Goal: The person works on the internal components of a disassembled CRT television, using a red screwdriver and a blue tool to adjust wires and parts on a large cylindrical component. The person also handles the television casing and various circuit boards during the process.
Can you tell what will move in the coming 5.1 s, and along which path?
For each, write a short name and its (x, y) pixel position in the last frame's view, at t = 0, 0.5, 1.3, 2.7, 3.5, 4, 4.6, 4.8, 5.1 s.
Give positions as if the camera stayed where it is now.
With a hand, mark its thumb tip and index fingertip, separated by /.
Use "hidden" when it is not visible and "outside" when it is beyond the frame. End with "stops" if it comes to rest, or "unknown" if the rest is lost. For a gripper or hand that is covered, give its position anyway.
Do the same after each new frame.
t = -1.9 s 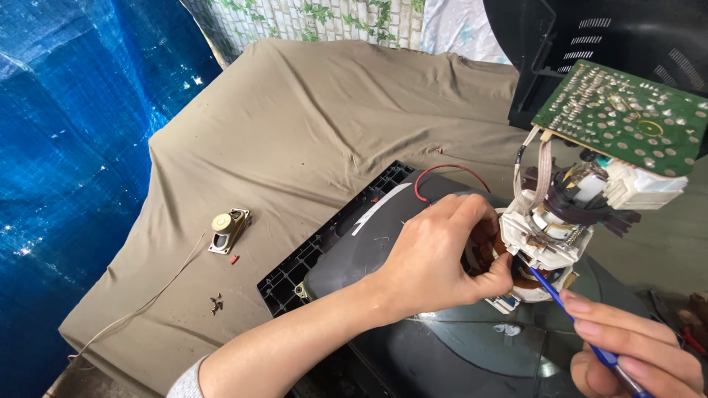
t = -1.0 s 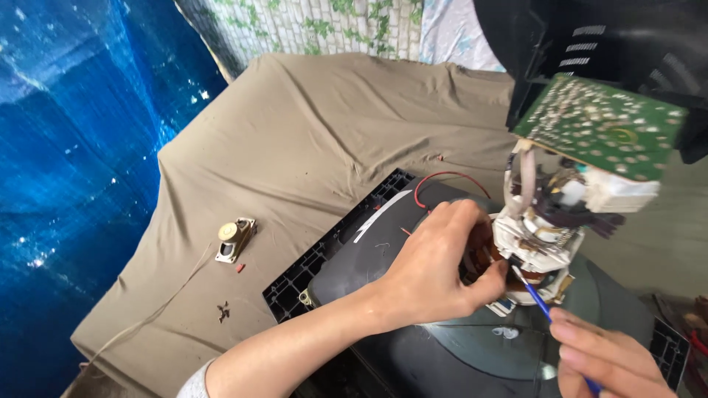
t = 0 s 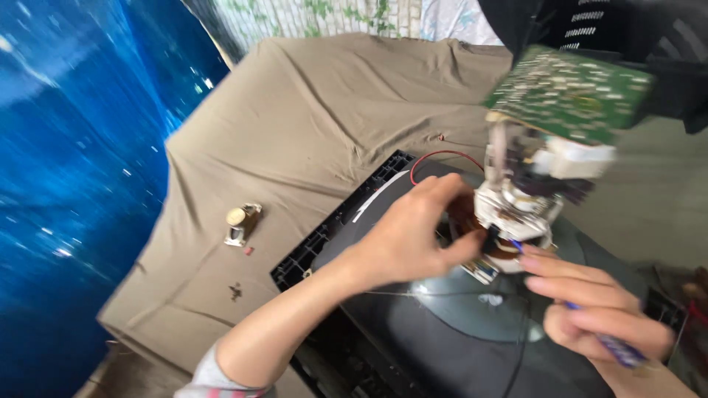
blue screwdriver: (570, 301) (545, 388) (658, 393) (682, 307) (664, 293) (663, 292) (634, 320) (646, 317) (653, 309)
white deflection yoke with copper coils: (507, 230) (513, 233) (513, 233) (520, 225) (500, 225) (504, 225) (513, 226) stops
left hand: (477, 238)/(472, 217) (476, 394)/(470, 291) (487, 390)/(448, 338) (626, 249)/(594, 180) (589, 241)/(562, 197) (595, 243)/(569, 195) (609, 249)/(584, 186) (611, 252)/(575, 186) (607, 258)/(583, 188)
right hand: (559, 315)/(569, 305) outside (634, 377)/(638, 369) (673, 298)/(656, 281) (645, 284)/(644, 278) (647, 285)/(644, 280) (614, 320)/(642, 319) (629, 333)/(649, 324) (622, 322)/(662, 307)

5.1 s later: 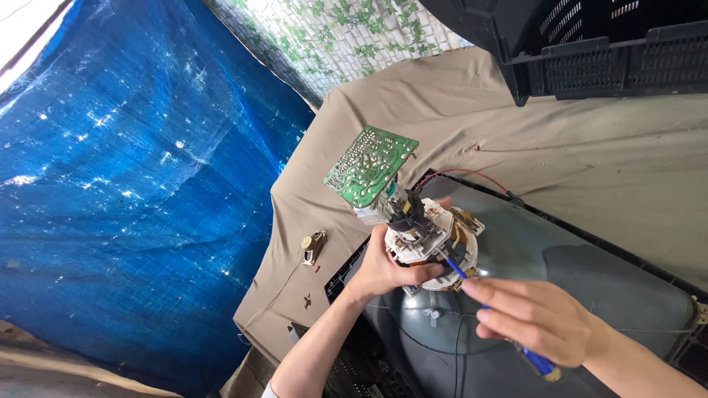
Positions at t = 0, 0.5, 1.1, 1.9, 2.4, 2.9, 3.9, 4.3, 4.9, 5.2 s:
blue screwdriver: (494, 314) (551, 264) (503, 241) (474, 234) (482, 263) (467, 310) (437, 317) (437, 311) (444, 304) (447, 304)
white deflection yoke with copper coils: (433, 243) (435, 245) (420, 255) (416, 253) (421, 245) (423, 246) (410, 249) (411, 247) (414, 245) (417, 241)
left hand: (443, 270)/(444, 209) (435, 273)/(429, 230) (385, 318)/(400, 226) (377, 323)/(379, 259) (375, 272)/(380, 221) (396, 226)/(405, 209) (363, 285)/(374, 221) (361, 288)/(384, 224) (371, 282)/(389, 219) (370, 284)/(390, 214)
right hand: (478, 325)/(486, 311) (529, 270)/(529, 257) (477, 243)/(476, 236) (445, 222)/(445, 240) (452, 254)/(464, 244) (423, 312)/(454, 288) (397, 300)/(433, 292) (393, 296)/(433, 296) (397, 291)/(437, 279) (400, 291)/(446, 278)

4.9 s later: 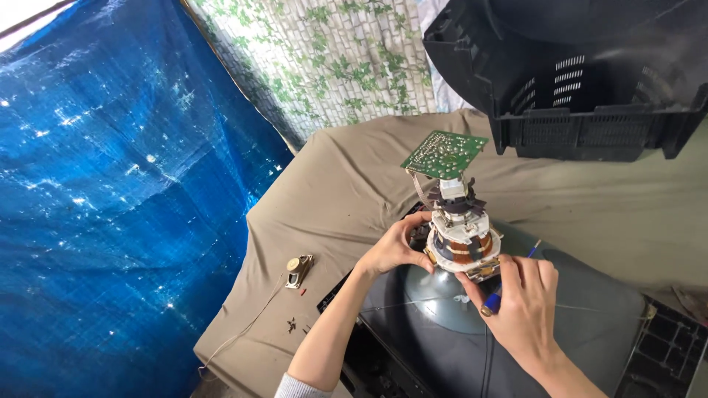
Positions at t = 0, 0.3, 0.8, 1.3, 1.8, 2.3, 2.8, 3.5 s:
blue screwdriver: (508, 282) (506, 285) (516, 278) (511, 292) (556, 287) (589, 277) (479, 375) (407, 352)
left hand: (434, 269)/(443, 219) (435, 270)/(444, 215) (436, 271)/(435, 220) (444, 272)/(448, 221) (456, 286)/(457, 231) (459, 286)/(444, 222) (407, 380)/(388, 324) (400, 377)/(373, 330)
right hand: (461, 276)/(500, 261) (461, 277)/(502, 264) (466, 278)/(504, 250) (465, 286)/(506, 252) (515, 293)/(531, 248) (629, 275)/(575, 247) (471, 370)/(475, 354) (407, 350)/(404, 348)

